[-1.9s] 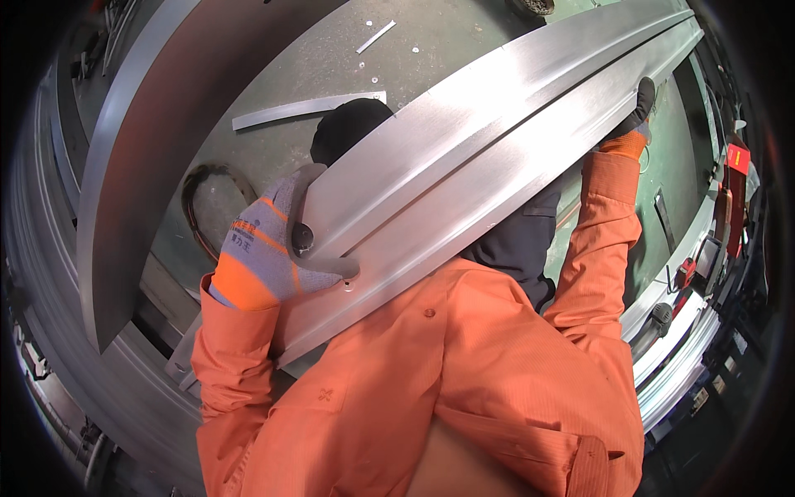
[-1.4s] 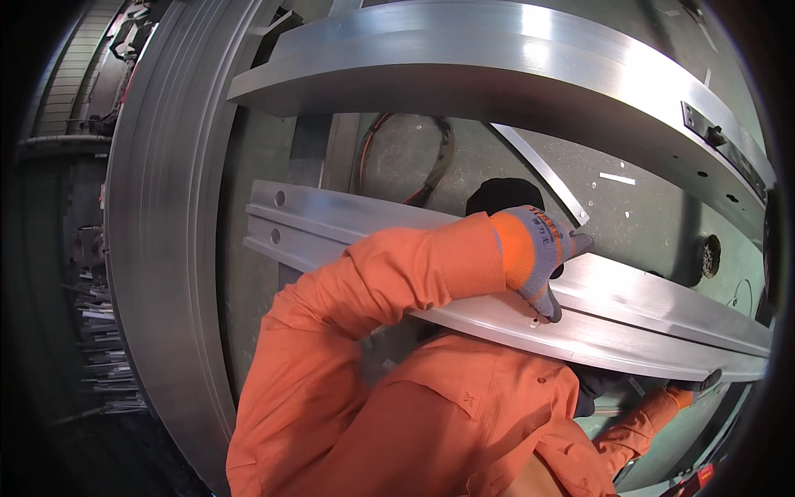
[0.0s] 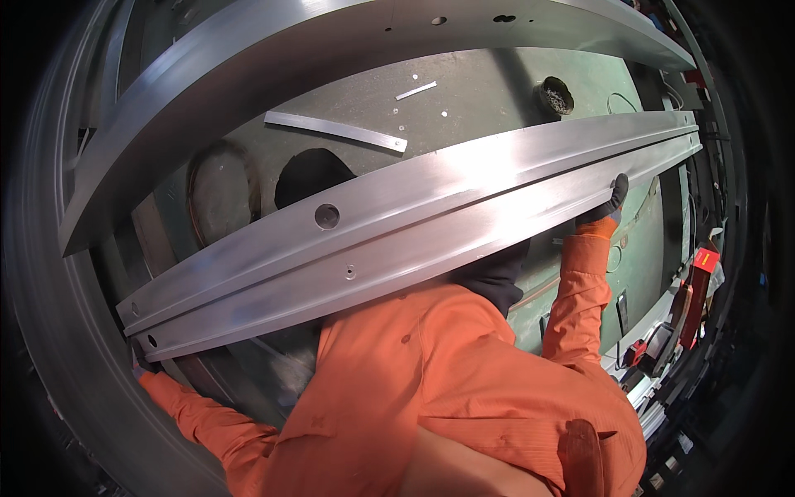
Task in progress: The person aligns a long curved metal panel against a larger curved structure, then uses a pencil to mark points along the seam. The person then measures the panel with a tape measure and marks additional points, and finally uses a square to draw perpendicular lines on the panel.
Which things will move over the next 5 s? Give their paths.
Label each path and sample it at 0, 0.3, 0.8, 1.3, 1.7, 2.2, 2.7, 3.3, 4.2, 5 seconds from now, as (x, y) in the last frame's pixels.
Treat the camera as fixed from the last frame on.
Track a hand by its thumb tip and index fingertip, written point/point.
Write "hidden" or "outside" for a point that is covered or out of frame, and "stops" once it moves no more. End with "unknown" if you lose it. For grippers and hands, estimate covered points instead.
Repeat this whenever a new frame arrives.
long grooved aluminum profile: (453, 209) (479, 194) (493, 126) (509, 124) (505, 155) (526, 160) stops
red tape measure: (636, 354) (636, 354) (636, 354) (638, 341) (638, 331) (440, 275) (272, 246) (434, 239) (461, 175) (465, 177)
left hand: (113, 311)/(108, 317) (117, 262)/(101, 263) (278, 168)/(278, 120) (343, 223)/(359, 153) (363, 243)/(389, 145) (425, 258)/(490, 199) (211, 268)/(230, 215) (367, 196)/(345, 208) (567, 157)/(538, 158) (571, 158)/(537, 160)
right hand: (624, 179)/(606, 162) (618, 184)/(601, 182) (581, 173)/(582, 172) (639, 322)/(646, 341) (632, 326)/(642, 342) (451, 294)/(455, 235) (669, 215)/(663, 201) (649, 110)/(640, 104) (632, 117)/(638, 103) (637, 113)/(643, 104)

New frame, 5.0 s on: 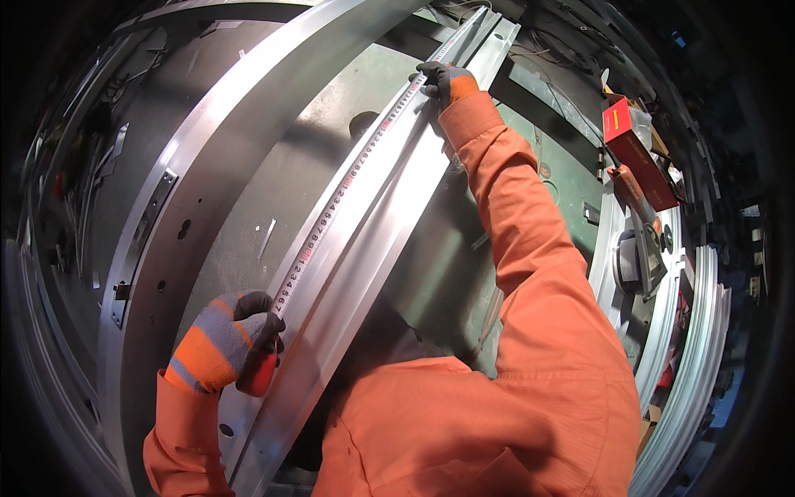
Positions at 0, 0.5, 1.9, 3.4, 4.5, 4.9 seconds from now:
red tape measure: (257, 368) (226, 485) (209, 459) (207, 463) (218, 472) (228, 476)
wooden pencil: hidden hidden (325, 246) (358, 157) (402, 192) (391, 187)
left hand: (281, 308)/(274, 323) (211, 458)/(217, 462) (209, 469)/(202, 462) (211, 464)/(203, 458) (225, 475)/(228, 473) (234, 484)/(238, 481)
right hand: (416, 80)/(415, 65) (428, 65)/(436, 50) (315, 247)/(289, 248) (362, 174)/(336, 161) (387, 186)/(368, 174) (377, 199)/(370, 188)

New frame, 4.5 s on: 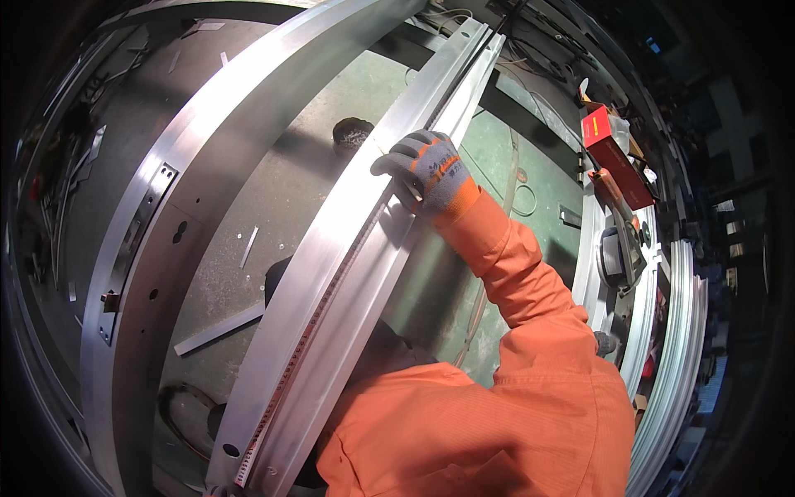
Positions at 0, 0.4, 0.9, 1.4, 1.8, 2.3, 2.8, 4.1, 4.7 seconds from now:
red tape measure: (234, 492) (244, 496) outside outside (253, 488) stops
wooden pencil: (414, 193) (402, 188) (397, 187) (403, 235) (373, 290) (357, 303) stops
left hand: (231, 492)/(233, 489) outside outside outside outside outside (252, 496)/(245, 496) (254, 496)/outside outside
right hand: (397, 187)/(380, 174) (387, 200)/(381, 188) (399, 192)/(374, 184) (394, 236)/(371, 225) (367, 300)/(360, 296) (349, 316)/(341, 309) stops

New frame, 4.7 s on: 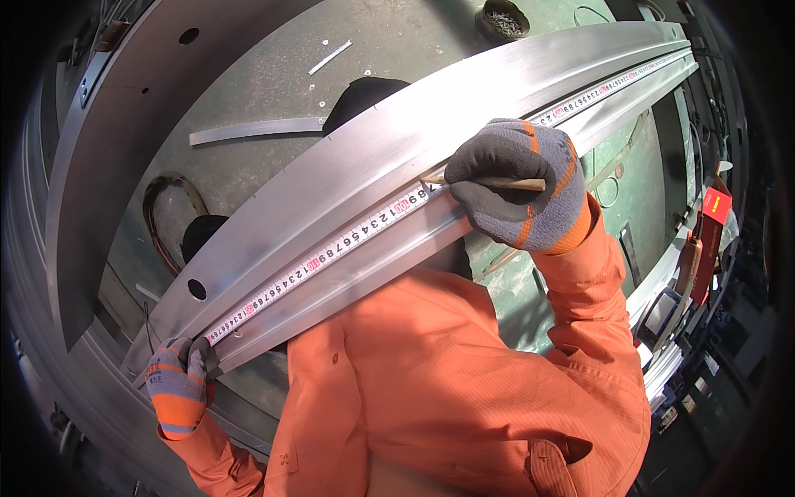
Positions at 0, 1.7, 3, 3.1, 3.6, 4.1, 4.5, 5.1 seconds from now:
red tape measure: (205, 362) (186, 405) (194, 404) (195, 404) (163, 377) (159, 331) stops
left hand: (196, 355)/(193, 345) (182, 379)/(184, 372) (183, 365)/(188, 354) (183, 364)/(189, 353) (165, 355)/(166, 343) (161, 314)/(153, 299) (162, 314)/(153, 300) (162, 310)/(158, 304)
right hand: (460, 190)/(460, 179) (625, 108)/(614, 86) (619, 72)/(604, 58) (621, 75)/(604, 60) (613, 72)/(605, 53) (526, 87)/(525, 48) (504, 88)/(479, 51) (494, 86)/(477, 59)

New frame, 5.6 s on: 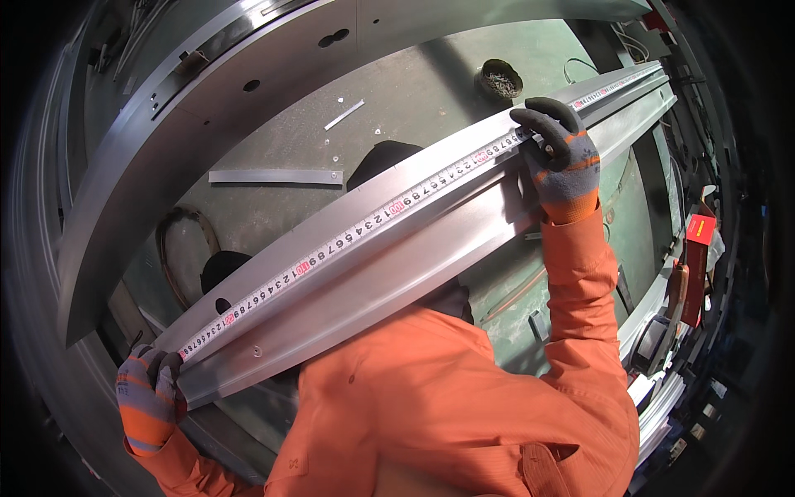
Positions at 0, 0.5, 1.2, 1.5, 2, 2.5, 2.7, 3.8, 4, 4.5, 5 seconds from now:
red tape measure: (175, 379) (205, 368) (224, 375) (215, 387) (216, 379) (219, 380) (225, 369) stops
wooden pencil: (547, 147) (565, 159) (561, 184) (574, 191) (583, 216) (461, 247) (512, 221) (500, 242) (489, 243) (451, 245) (450, 246)
left hand: (163, 367)/(166, 359) (189, 354)/(192, 343) (198, 365)/(202, 364) (198, 375)/(199, 372) (206, 372)/(199, 357) (214, 374)/(204, 360) stops
right hand: (529, 142)/(516, 114) (555, 140)/(550, 122) (542, 170)/(550, 148) (553, 182)/(549, 157) (590, 191)/(570, 149) (454, 253)/(450, 242) (493, 227)/(495, 216) (479, 245)/(482, 239) (468, 246)/(471, 239) (433, 249)/(434, 242) (433, 249)/(433, 245)

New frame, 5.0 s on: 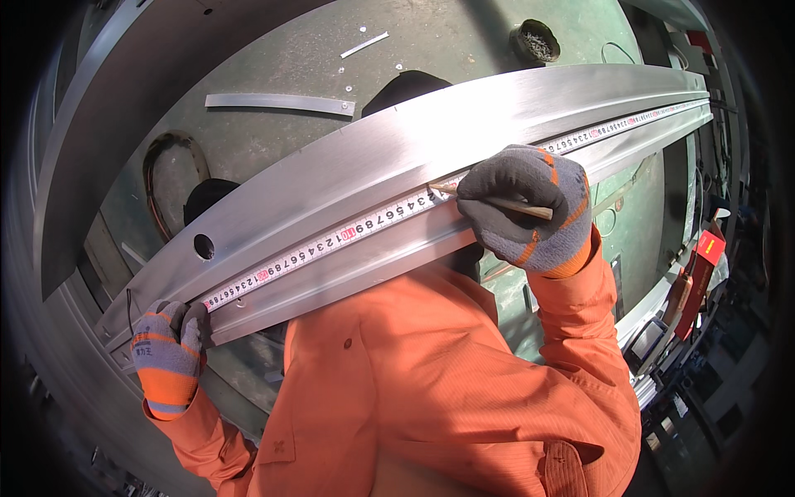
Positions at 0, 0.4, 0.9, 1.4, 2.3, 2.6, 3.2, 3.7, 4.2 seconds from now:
red tape measure: (201, 331) (200, 331) (198, 343) (183, 416) (226, 352) (212, 366) (204, 374) (165, 288) (169, 282)
wooden pencil: (493, 200) (492, 199) (576, 182) (631, 192) (646, 165) (638, 160) stops
left hand: (193, 321)/(178, 308) (194, 321)/(182, 308) (190, 332)/(185, 317) (185, 392)/(187, 389) (173, 341)/(177, 328) (174, 343)/(177, 329) (173, 337)/(180, 336) (154, 272)/(147, 260) (159, 269)/(150, 256)
right hand: (470, 200)/(473, 195) (466, 199)/(473, 193) (557, 179)/(561, 163) (663, 170)/(644, 152) (664, 157)/(632, 103) (638, 136)/(635, 101) (622, 131)/(634, 97) (662, 117)/(622, 94) (660, 114)/(624, 97)

